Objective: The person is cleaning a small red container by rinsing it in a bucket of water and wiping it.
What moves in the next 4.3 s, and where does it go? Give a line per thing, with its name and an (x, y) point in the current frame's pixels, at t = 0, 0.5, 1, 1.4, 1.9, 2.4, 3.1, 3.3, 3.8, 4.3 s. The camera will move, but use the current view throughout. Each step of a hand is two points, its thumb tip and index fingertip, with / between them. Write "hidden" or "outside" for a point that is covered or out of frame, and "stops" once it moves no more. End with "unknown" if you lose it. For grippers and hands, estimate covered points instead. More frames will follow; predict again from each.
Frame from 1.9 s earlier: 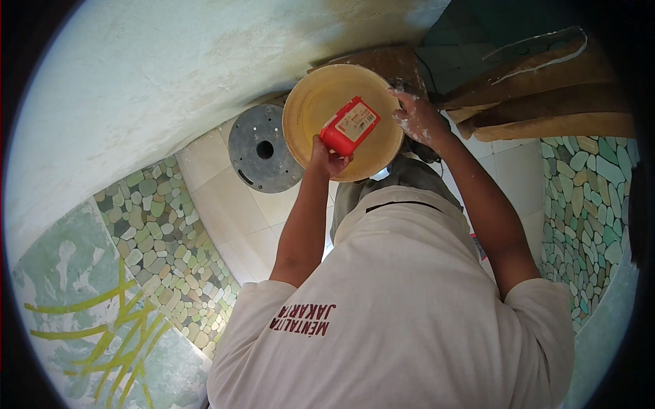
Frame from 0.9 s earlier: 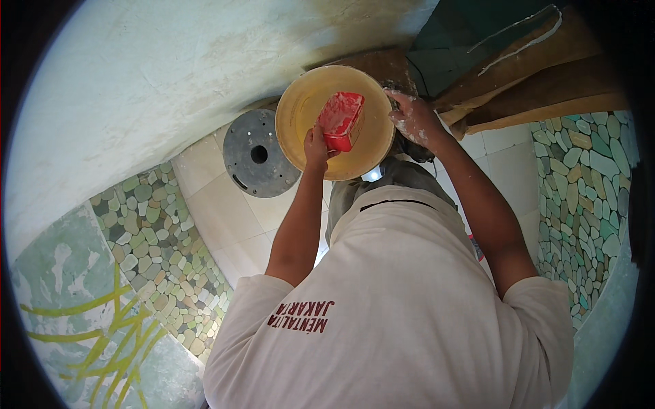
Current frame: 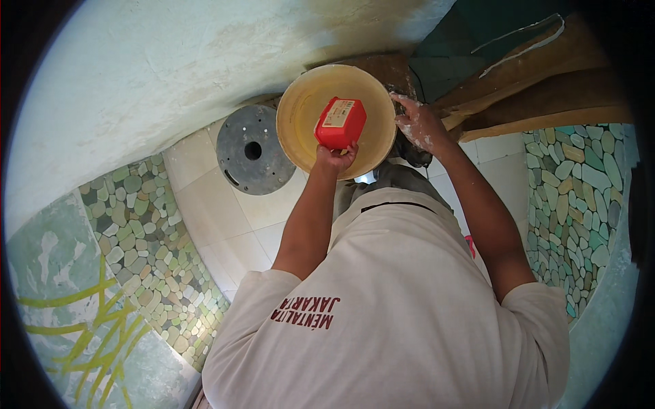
small red plastic container: (340, 123) (341, 120) (334, 116) (343, 113) (347, 118) (351, 122) (356, 119) (358, 108) (339, 115) (312, 113)
left hand: (328, 137)/(345, 136) (319, 129)/(329, 127) (314, 131)/(320, 121) (327, 130)/(330, 115) (337, 134)/(338, 123) (333, 130)/(337, 125) (344, 132)/(357, 129) (347, 126)/(362, 121) (319, 131)/(316, 118) (291, 133)/(290, 122)
right hand: (400, 119)/(394, 98) (399, 120)/(395, 99) (394, 116)/(391, 94) (398, 116)/(395, 96) (398, 115)/(395, 95) (397, 116)/(395, 96) (407, 118)/(398, 95) (410, 118)/(400, 93) (408, 121)/(400, 96) (384, 118)/(381, 121)

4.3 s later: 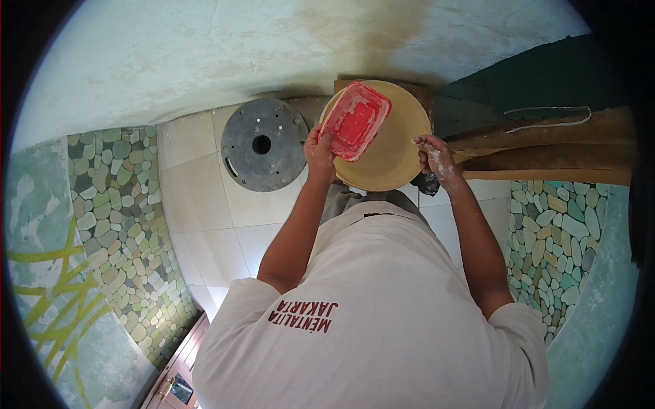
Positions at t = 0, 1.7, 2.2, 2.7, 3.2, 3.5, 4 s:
small red plastic container: (355, 121) (324, 168) (341, 160) (352, 160) (362, 148) (366, 144) (367, 133)
left hand: (331, 133)/(330, 123) (306, 180)/(305, 169) (319, 169)/(318, 161) (329, 168)/(325, 161) (345, 157)/(348, 150) (350, 148)/(354, 149) (355, 148)/(350, 143)
right hand: (420, 143)/(416, 145) (360, 151)/(362, 152) (369, 143)/(369, 142) (370, 128)/(368, 130) (409, 105)/(402, 108) (423, 110)/(418, 108) (400, 131)/(402, 134)

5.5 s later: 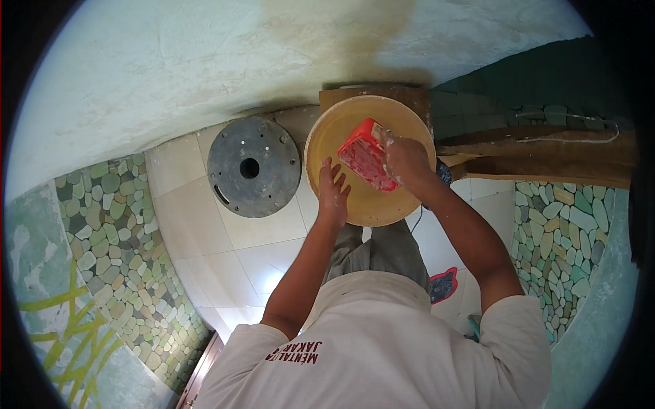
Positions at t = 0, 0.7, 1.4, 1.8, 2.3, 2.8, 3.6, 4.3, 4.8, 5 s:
small red plastic container: (369, 154) (361, 163) (338, 166) (345, 177) (343, 185) (351, 181) (432, 128) (385, 96) (378, 103) (376, 93)
left hand: (323, 162)/(330, 160) (335, 178)/(339, 157) (336, 179)/(328, 169) (346, 188)/(341, 182) (346, 193)/(340, 188) (352, 190)/(347, 185) (367, 182)/(359, 171) (349, 216)/(346, 208) (362, 210)/(355, 206) (362, 209)/(356, 205)
right hand: (389, 153)/(387, 141) (382, 174)/(382, 141) (421, 145)/(415, 140) (421, 115)/(421, 115) (406, 122)/(405, 116) (413, 113)/(415, 107) (457, 126)/(454, 115) (398, 91)/(394, 88) (390, 99)/(387, 89) (405, 88)/(407, 78)

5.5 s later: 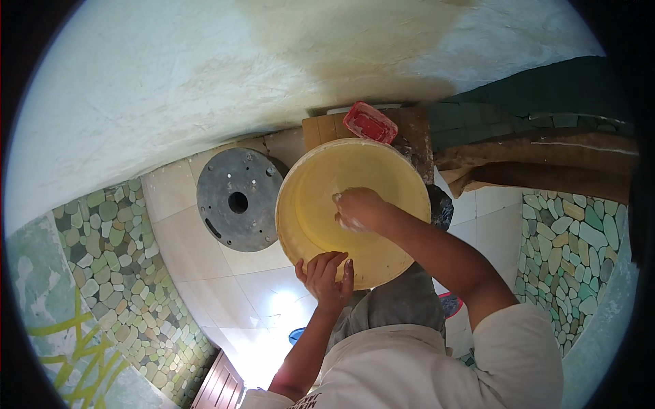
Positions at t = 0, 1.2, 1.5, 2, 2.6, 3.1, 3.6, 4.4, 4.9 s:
flat red plaster-crusted scraper: hidden hidden hidden (360, 172) (360, 189) (362, 187) (372, 206) (342, 216) (354, 208)
left hand: (348, 262)/(344, 257) (349, 259)/(345, 253) (351, 229)/(348, 221) (365, 192)/(363, 190) (352, 180)/(355, 181) (357, 187)/(358, 182) (354, 200)/(353, 200) (338, 202)/(336, 206) (341, 198)/(339, 200)
right hand: (345, 215)/(343, 203) (361, 184)/(366, 180) (378, 166)/(376, 165) (373, 173)/(372, 164) (372, 180)/(370, 174) (369, 182)/(367, 173) (372, 185)/(369, 188) (359, 199)/(361, 199) (359, 199)/(362, 196)

